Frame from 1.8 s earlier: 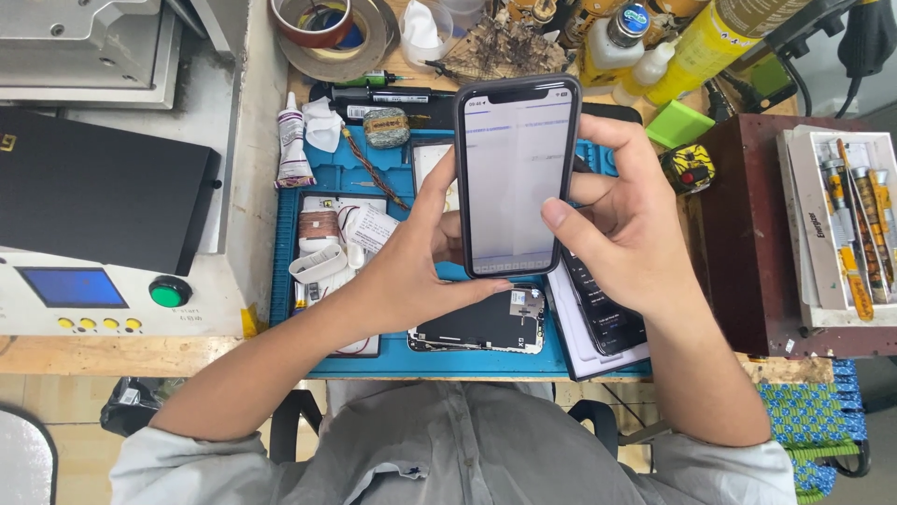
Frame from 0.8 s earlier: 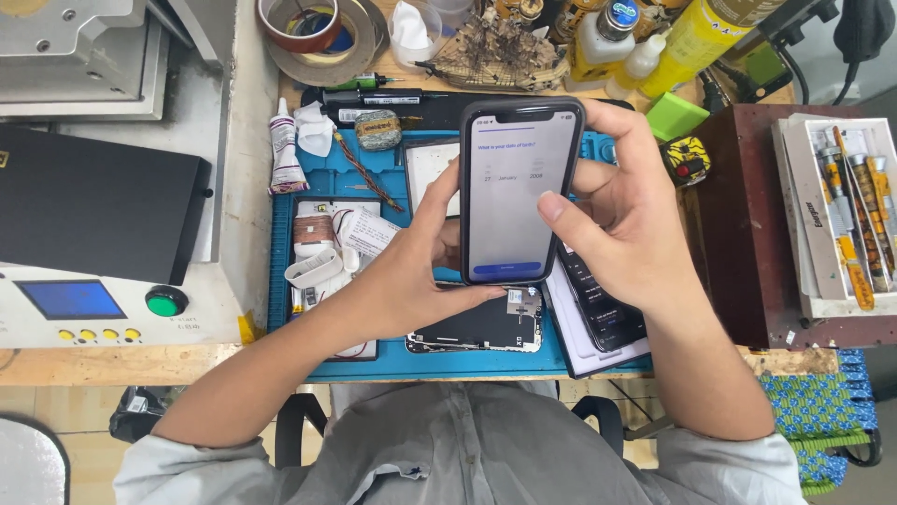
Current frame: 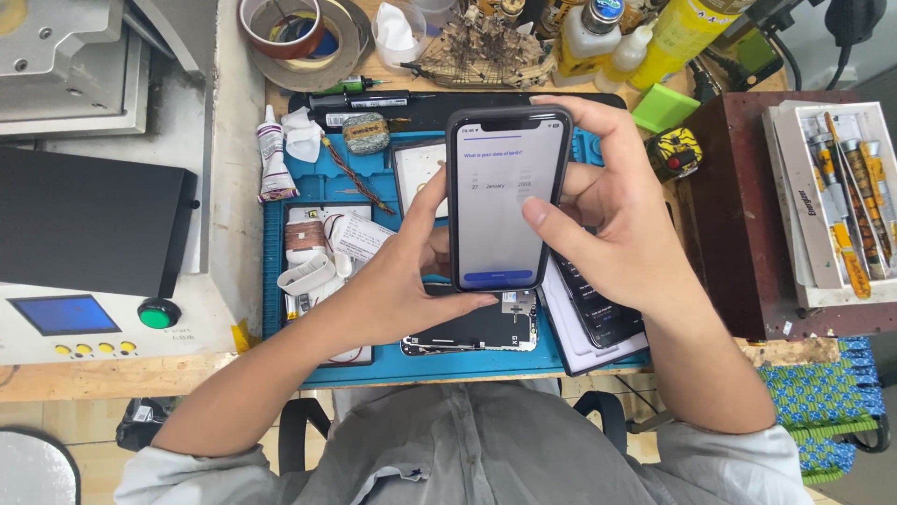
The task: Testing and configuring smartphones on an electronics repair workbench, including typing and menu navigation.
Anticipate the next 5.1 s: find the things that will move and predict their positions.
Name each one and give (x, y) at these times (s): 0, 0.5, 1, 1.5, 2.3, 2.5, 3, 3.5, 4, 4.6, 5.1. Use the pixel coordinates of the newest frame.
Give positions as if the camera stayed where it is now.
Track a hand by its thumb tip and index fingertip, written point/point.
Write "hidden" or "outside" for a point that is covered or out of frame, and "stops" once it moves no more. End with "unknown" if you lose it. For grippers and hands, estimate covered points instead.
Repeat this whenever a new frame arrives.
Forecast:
smartphone in dark case with white screen: (505, 196) (505, 198) (506, 200) (506, 199) (501, 195) (502, 190) (482, 171) (482, 172) (483, 173) (483, 174) (504, 194)
left hand: (490, 300)/(456, 156) (490, 299)/(454, 158) (489, 301)/(455, 159) (490, 301)/(457, 156) (491, 301)/(453, 154) (491, 300)/(455, 152) (485, 285)/(433, 139) (486, 287)/(433, 140) (487, 287)/(434, 141) (488, 287)/(438, 140) (491, 300)/(458, 154)
right hand: (528, 204)/(549, 111) (527, 206)/(547, 112) (527, 202)/(547, 116) (525, 208)/(547, 116) (545, 186)/(544, 96) (535, 204)/(542, 86) (508, 253)/(526, 98) (512, 247)/(526, 104) (517, 239)/(529, 104) (518, 240)/(530, 106) (538, 188)/(543, 97)

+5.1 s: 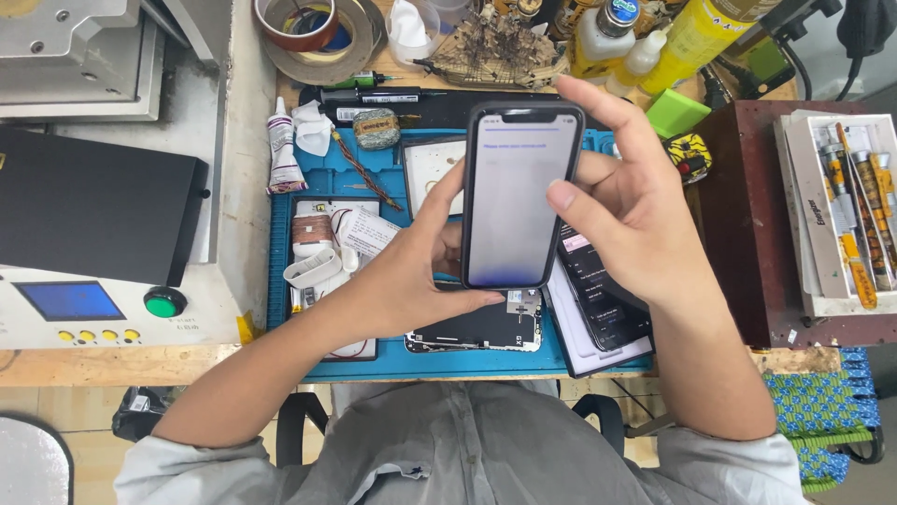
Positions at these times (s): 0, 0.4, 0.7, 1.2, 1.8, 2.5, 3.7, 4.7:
smartphone in dark case with white screen: (517, 194) (523, 203) (489, 163) (488, 166) (494, 175) (493, 170) (485, 164) (496, 174)
left hand: (500, 299)/(471, 152) (501, 304)/(476, 159) (492, 283)/(440, 134) (492, 283)/(439, 133) (496, 286)/(444, 141) (495, 284)/(445, 136) (491, 283)/(435, 131) (496, 286)/(449, 138)
right hand: (552, 188)/(561, 97) (556, 177)/(566, 102) (526, 217)/(539, 115) (503, 228)/(534, 115) (487, 228)/(537, 128) (493, 226)/(532, 123) (514, 232)/(530, 112) (525, 199)/(535, 133)

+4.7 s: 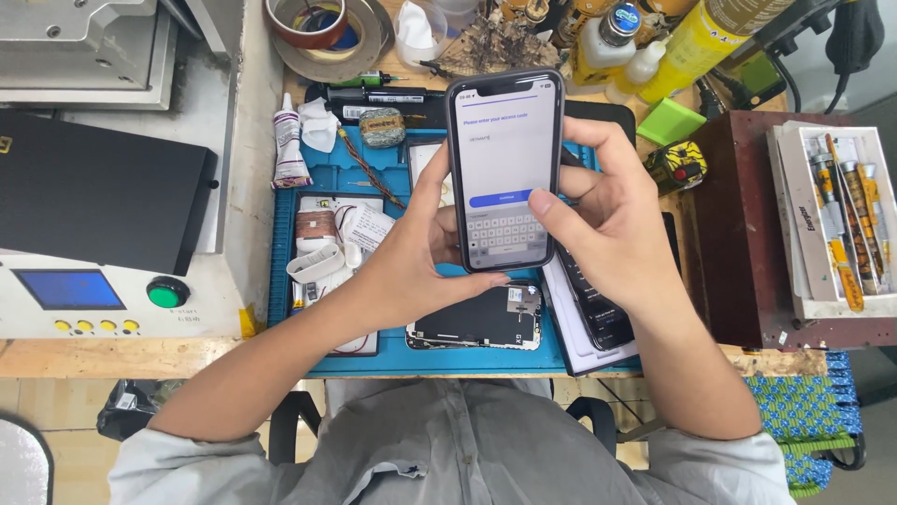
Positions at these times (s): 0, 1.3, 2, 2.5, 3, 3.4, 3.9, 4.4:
right hand: (535, 194)/(545, 130) (540, 192)/(549, 136) (540, 194)/(550, 140) (542, 194)/(552, 140) (525, 231)/(544, 132) (509, 220)/(546, 150) (512, 235)/(541, 143) (521, 249)/(538, 124)

